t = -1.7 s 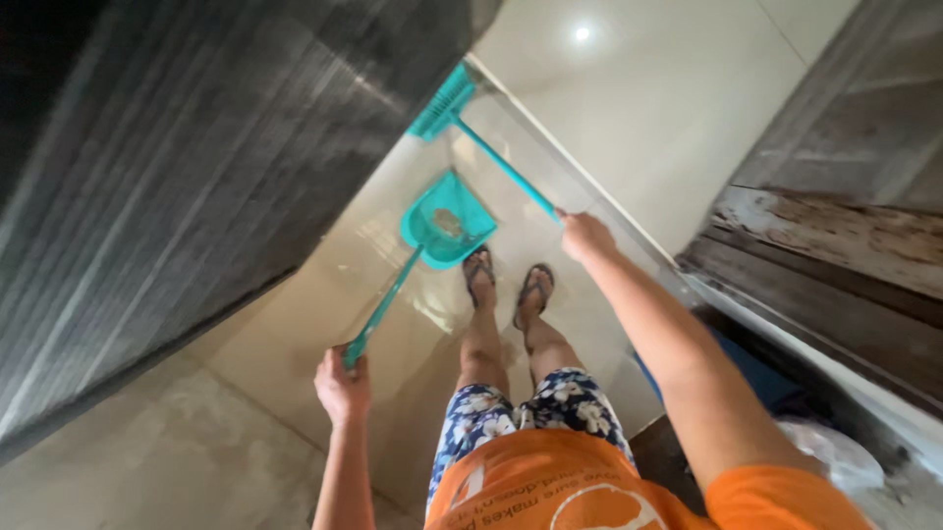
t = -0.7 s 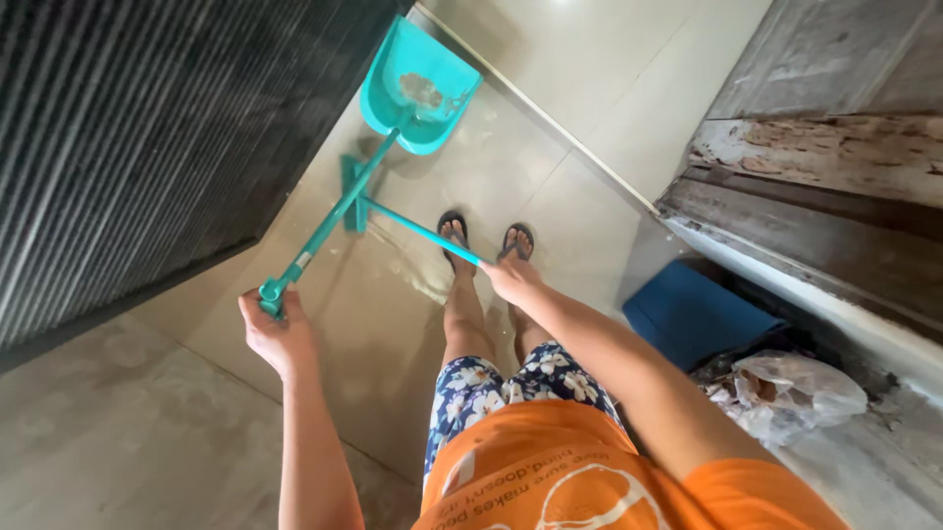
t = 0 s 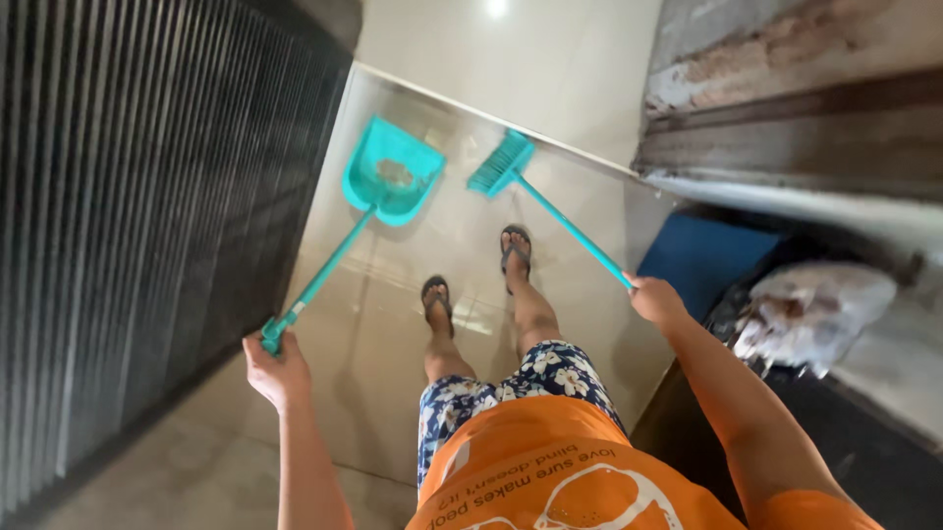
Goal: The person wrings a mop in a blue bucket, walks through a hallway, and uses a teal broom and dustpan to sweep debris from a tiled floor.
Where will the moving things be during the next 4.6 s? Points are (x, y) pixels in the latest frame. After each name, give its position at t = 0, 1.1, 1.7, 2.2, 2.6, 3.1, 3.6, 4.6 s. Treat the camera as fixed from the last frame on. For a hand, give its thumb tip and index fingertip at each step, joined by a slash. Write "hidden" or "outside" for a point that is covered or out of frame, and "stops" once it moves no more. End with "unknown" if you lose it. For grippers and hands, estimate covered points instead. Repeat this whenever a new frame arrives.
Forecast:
teal broom: (542, 202) (561, 282) (548, 258) (626, 390) (649, 394) (607, 344) (557, 302) (614, 333)
teal long-handled dustpan: (380, 196) (448, 258) (439, 257) (464, 258) (478, 261) (469, 253) (435, 256) (455, 269)
left hand: (288, 331)/(270, 336) (369, 302)/(356, 301) (377, 290)/(367, 281) (395, 293)/(383, 287) (395, 281)/(387, 272) (400, 287)/(391, 279) (363, 299)/(353, 291) (411, 303)/(402, 294)
right hand: (632, 286)/(619, 267) (543, 388)/(550, 377) (532, 343)/(538, 326) (612, 493)/(612, 481) (613, 431)/(610, 428) (581, 433)/(588, 417) (561, 403)/(567, 375) (613, 433)/(618, 416)

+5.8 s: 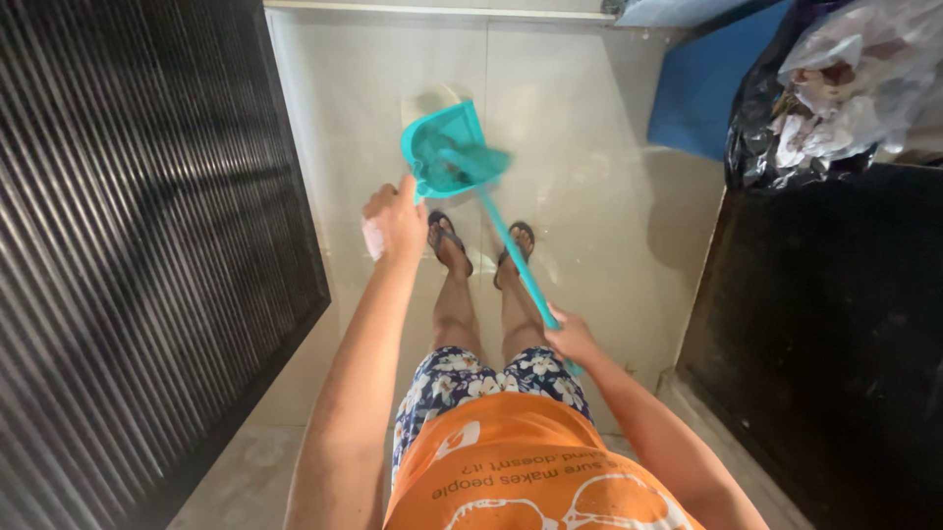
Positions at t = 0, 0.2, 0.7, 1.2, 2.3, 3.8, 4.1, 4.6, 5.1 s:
teal broom: (501, 228) (544, 208) (561, 194) (570, 147) (502, 210) (404, 152) (383, 217) (551, 208) (427, 302)
teal long-handled dustpan: (432, 159) (427, 176) (392, 229) (386, 231) (370, 262) (378, 306) (365, 312) (377, 288) (344, 211)
left hand: (419, 204)/(410, 192) (392, 231)/(378, 222) (387, 270)/(370, 265) (386, 267)/(370, 260) (361, 303)/(343, 303) (361, 397)/(347, 403) (356, 418)/(345, 423) (333, 395)/(316, 402) (274, 332)/(256, 335)
right hand: (553, 334)/(553, 304) (627, 331)/(625, 301) (586, 301)/(590, 281) (632, 258)/(629, 223) (549, 308)/(546, 290) (481, 213)/(470, 198) (481, 244)/(472, 237) (684, 282)/(665, 256) (521, 371)/(514, 358)

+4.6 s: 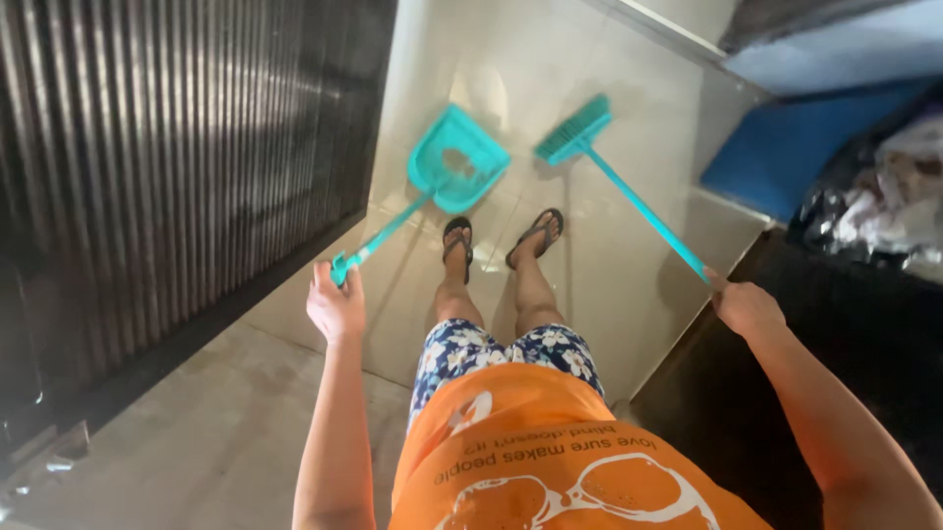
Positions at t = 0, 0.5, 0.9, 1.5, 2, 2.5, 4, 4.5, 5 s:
teal broom: (619, 184) (466, 225) (528, 228) (560, 210) (640, 262) (721, 352) (685, 328) (706, 342) (717, 316)
teal long-handled dustpan: (441, 180) (473, 70) (513, 100) (521, 118) (539, 159) (606, 202) (627, 214) (712, 230) (693, 298)
left hand: (353, 267)/(333, 268) (344, 163)/(325, 157) (356, 168)/(335, 163) (360, 178)/(341, 171) (402, 198)/(385, 188) (529, 193)/(525, 181) (593, 230)/(645, 204) (666, 281)/(670, 260) (703, 329)/(713, 316)
right hand: (719, 295)/(708, 267) (530, 326)/(526, 312) (595, 314)/(583, 301) (626, 311)/(610, 290) (670, 369)/(674, 350) (683, 439)/(698, 418) (637, 405)/(623, 379) (763, 310)/(715, 283) (656, 271)/(673, 261)

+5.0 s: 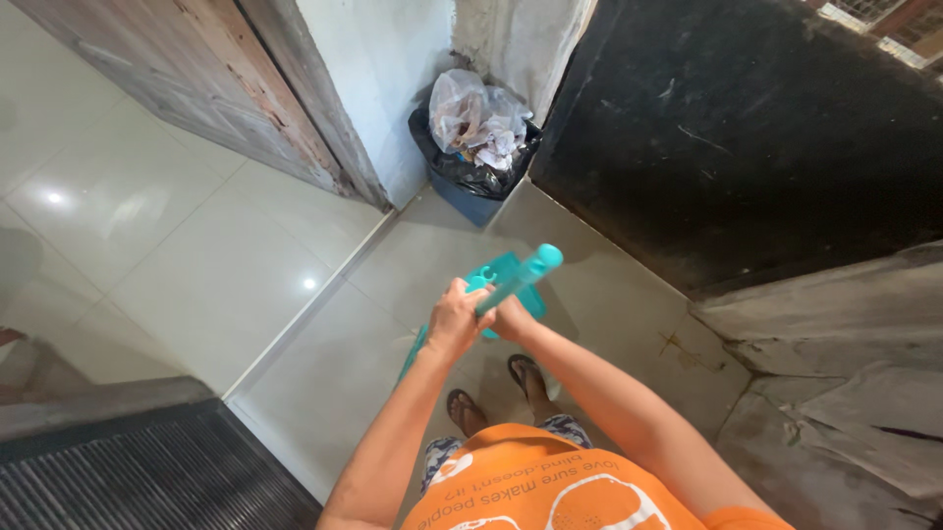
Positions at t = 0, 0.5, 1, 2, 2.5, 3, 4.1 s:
teal broom: (486, 299) (448, 327) (461, 275) (468, 206) (448, 242) (467, 234) (343, 227)
teal long-handled dustpan: (507, 289) (514, 314) (519, 288) (530, 238) (489, 127) (498, 90) (481, 228)
left hand: (493, 309)/(487, 301) (460, 328)/(452, 325) (476, 279)/(470, 268) (492, 210)/(479, 204) (458, 225)/(449, 228) (479, 226)/(469, 220) (355, 222)/(351, 223)
right hand: (480, 313)/(475, 300) (503, 284)/(503, 277) (531, 255)/(526, 233) (532, 227)/(532, 222) (598, 123)/(598, 125) (611, 141)/(603, 145) (474, 185)/(473, 179)

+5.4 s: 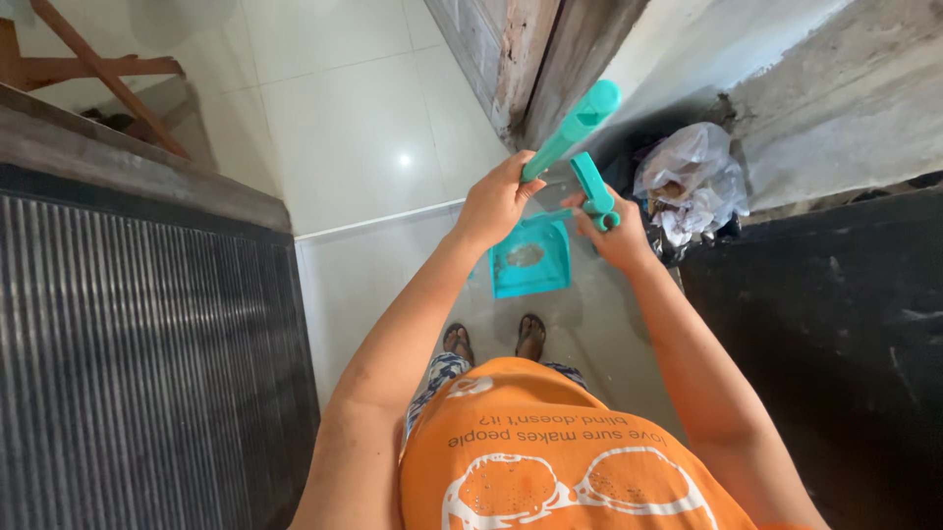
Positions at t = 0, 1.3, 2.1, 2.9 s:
teal broom: (542, 159) (620, 190) (589, 233) (591, 219)
teal long-handled dustpan: (539, 255) (576, 279) (527, 235) (558, 204)
left hand: (542, 182)/(536, 159) (628, 223)/(628, 188) (594, 237)/(592, 185) (529, 244)/(522, 205)
right hand: (573, 212)/(571, 201) (630, 224)/(626, 214) (633, 210)/(602, 214) (655, 213)/(628, 217)

